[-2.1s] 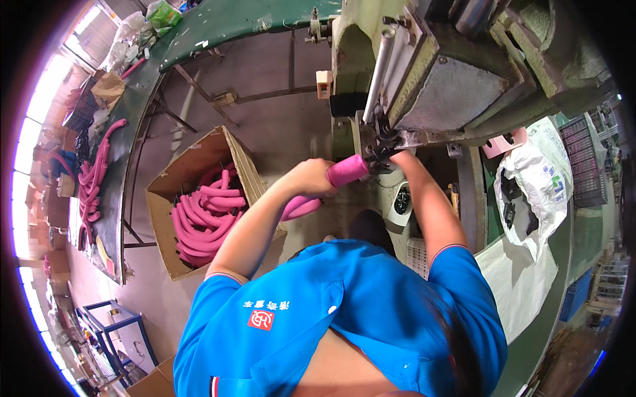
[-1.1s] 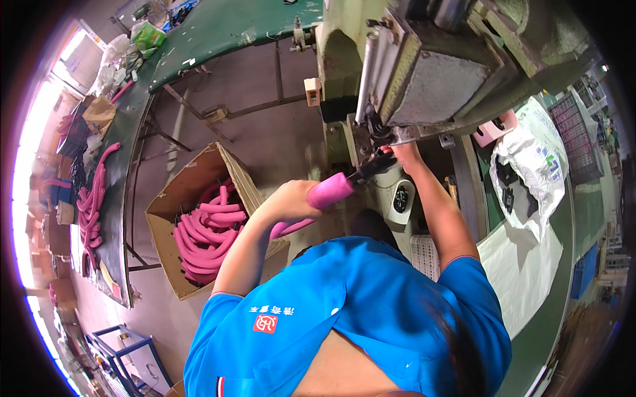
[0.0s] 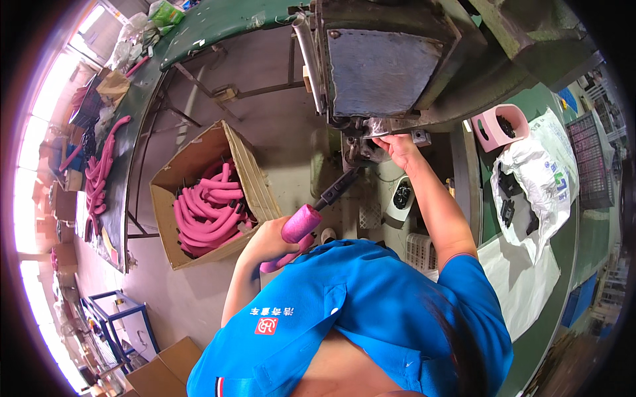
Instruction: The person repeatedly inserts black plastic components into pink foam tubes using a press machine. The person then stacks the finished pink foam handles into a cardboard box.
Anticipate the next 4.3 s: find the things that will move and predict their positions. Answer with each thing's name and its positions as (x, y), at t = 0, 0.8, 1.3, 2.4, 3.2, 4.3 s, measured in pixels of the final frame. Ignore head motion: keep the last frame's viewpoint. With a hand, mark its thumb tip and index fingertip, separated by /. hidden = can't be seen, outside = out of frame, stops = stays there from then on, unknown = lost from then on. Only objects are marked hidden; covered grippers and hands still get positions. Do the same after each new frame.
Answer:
pink foam handle: (286, 236) (291, 238) (314, 256) (201, 243) (201, 225) (201, 225)
black plastic connector: (340, 187) (339, 186) (378, 253) (272, 203) hidden hidden
left hand: (296, 248)/(296, 230) (304, 250)/(298, 234) (320, 273)/(320, 252) (247, 229)/(242, 218) (292, 315)/(285, 311) (183, 322)/(183, 319)
right hand: (380, 133)/(378, 127) (359, 137)/(356, 135) (387, 219)/(359, 236) (408, 204)/(396, 214) (375, 230)/(374, 238) (265, 237)/(273, 234)

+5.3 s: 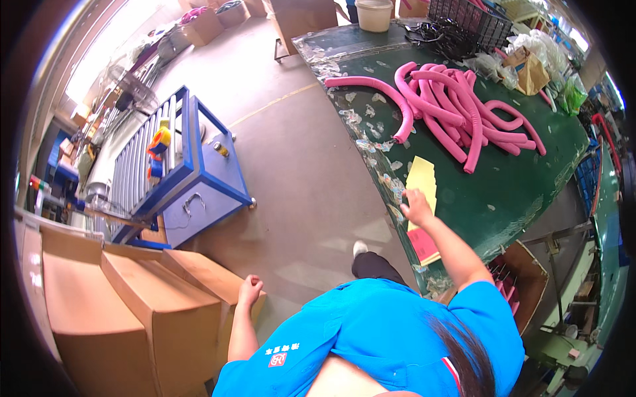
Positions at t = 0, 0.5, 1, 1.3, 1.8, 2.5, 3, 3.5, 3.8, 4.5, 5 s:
curved pink foam tube: (386, 89) (390, 87) (446, 66) (394, 92) (393, 111) (394, 97) (398, 99) (397, 92) (380, 82) (347, 75) hidden
bundle of pink foam tubes: (452, 104) (452, 104) (452, 104) (452, 104) (449, 71) (443, 117) (441, 93) (437, 113) (418, 111) (401, 98) (407, 119)
left hand: (263, 282)/(260, 278) (315, 179)/(313, 166) (419, 100)/(441, 102) (394, 81)/(398, 79) (388, 94)/(390, 100) (393, 96)/(390, 99) (391, 89)/(396, 100) (402, 91)/(412, 98) (407, 93)/(416, 101) (405, 78)/(413, 85) (431, 89)/(439, 100)
right hand: (405, 204)/(406, 194) (382, 127)/(385, 117) (467, 34)/(462, 40) (460, 78)/(473, 71) (450, 85)/(454, 76) (510, 99)/(508, 96) (445, 71)/(452, 60) (470, 119)/(474, 131) (441, 112)/(434, 119) (415, 80)/(411, 87) (421, 96)/(417, 108)

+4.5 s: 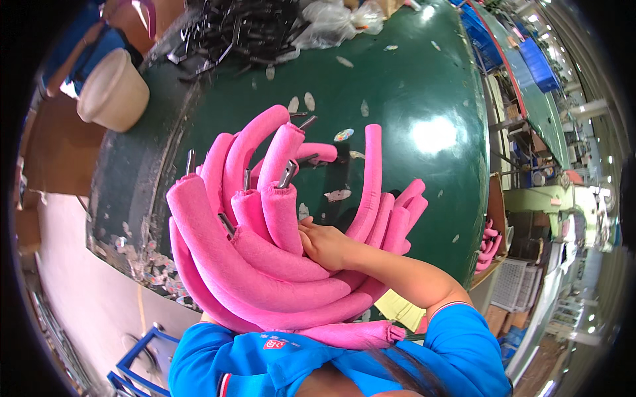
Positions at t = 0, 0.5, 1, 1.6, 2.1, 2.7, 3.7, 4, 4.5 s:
curved pink foam tube: (207, 298) hidden hidden hidden hidden hidden (535, 284) (535, 284) (538, 299)
bundle of pink foam tubes: (288, 248) (357, 311) (459, 380) (504, 377) (526, 358) (539, 354) (550, 294) (549, 290) (566, 282)
left hand: (252, 197)/(269, 190) (339, 234)/(353, 225) (494, 347)/(494, 340) (524, 359)/(520, 359) (539, 338)/(536, 338) (539, 331)/(537, 331) (544, 282)/(543, 282) (543, 278)/(542, 278) (541, 293)/(540, 292)
right hand: (299, 236)/(294, 235) (377, 319)/(371, 316) outside/(476, 396) (508, 389)/(504, 386) (527, 375)/(525, 372) (539, 362)/(540, 361) (556, 296)/(555, 294) (556, 293)/(556, 291) (561, 309)/(561, 308)

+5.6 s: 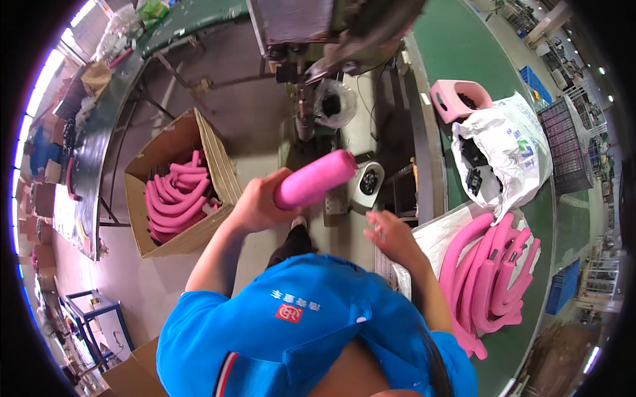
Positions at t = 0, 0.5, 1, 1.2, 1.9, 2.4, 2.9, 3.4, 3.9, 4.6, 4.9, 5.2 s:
curved pink foam tube: (303, 187) (284, 165) (316, 158) (323, 157) (281, 177) (267, 129) (267, 126) (271, 123) (274, 128) (253, 150) (247, 164) (254, 171)
black plastic connector: hidden hidden hidden (417, 147) (338, 154) (320, 107) (315, 104) (324, 108) (333, 123) (309, 138) (299, 145) (305, 147)
left hand: (299, 210)/(297, 183) (276, 181)/(276, 160) (310, 177)/(309, 152) (319, 174)/(322, 148) (277, 187)/(277, 166) (266, 140)/(263, 125) (262, 139)/(261, 125) (266, 135)/(269, 113) (269, 138)/(271, 117) (249, 159)/(248, 146) (242, 176)/(242, 164) (249, 183)/(247, 168)
right hand: (367, 233)/(370, 216) (429, 158)/(430, 158) (463, 171)/(472, 174) (422, 148)/(410, 134) (336, 123)/(332, 146) (330, 89)/(334, 91) (322, 81)/(324, 77) (334, 91)/(335, 98) (324, 93)/(324, 95) (340, 95)/(341, 94) (339, 114)/(339, 104) (328, 117)/(321, 116)

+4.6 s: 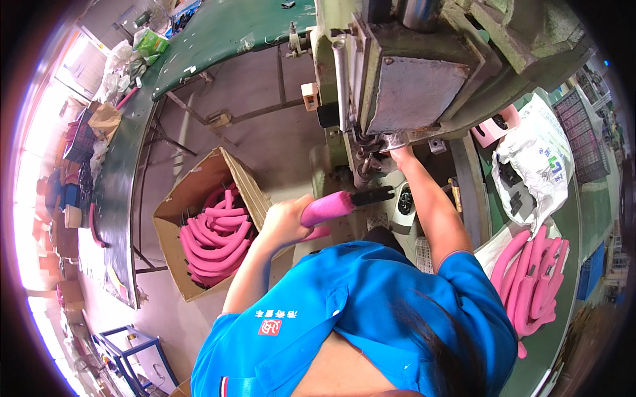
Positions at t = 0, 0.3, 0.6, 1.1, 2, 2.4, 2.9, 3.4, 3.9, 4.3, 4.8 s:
curved pink foam tube: (316, 212) (310, 226) (319, 232) (314, 249) (318, 248) (316, 243) (308, 256) (314, 247) (317, 240) (320, 240) (352, 258)
black plastic connector: (373, 196) (360, 201) (366, 202) (353, 213) (359, 211) (356, 203) (344, 215) (355, 207) (358, 200) (363, 201) (399, 252)
left hand: (313, 223)/(310, 209) (308, 240)/(305, 226) (316, 246)/(312, 230) (315, 264)/(310, 248) (318, 266)/(310, 250) (317, 260)/(310, 245) (310, 269)/(303, 258) (314, 261)/(308, 249) (318, 256)/(311, 242) (319, 257)/(313, 240) (351, 266)/(348, 250)
right hand: (384, 132)/(384, 130) (385, 152)/(384, 141) (376, 158)/(368, 156) (376, 169)/(371, 168) (380, 141)/(377, 143) (377, 134)/(375, 132) (367, 138)/(368, 134) (372, 137)/(373, 130) (369, 155)/(369, 158) (392, 138)/(389, 152) (394, 244)/(382, 245)

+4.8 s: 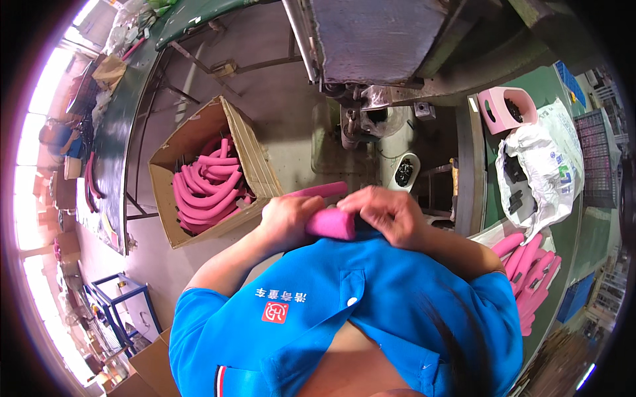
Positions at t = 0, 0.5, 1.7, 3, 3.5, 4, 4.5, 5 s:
curved pink foam tube: (318, 220) (341, 208) (410, 206) (392, 198) (371, 212) (349, 220) (328, 216) (303, 134)
black plastic connector: hidden hidden hidden (519, 196) (472, 171) (436, 190) (394, 195) (369, 115)
left hand: (320, 228)/(318, 211) (301, 202)/(293, 189) (423, 228)/(424, 178) (381, 218)/(384, 200) (357, 234)/(366, 208) (341, 245)/(342, 221) (316, 227)/(319, 210) (289, 143)/(293, 131)
right hand: (361, 213)/(349, 211) (426, 168)/(412, 156) (384, 238)/(399, 198) (518, 194)/(521, 197) (485, 190)/(480, 166) (447, 182)/(429, 180) (398, 176)/(394, 185) (371, 89)/(372, 74)

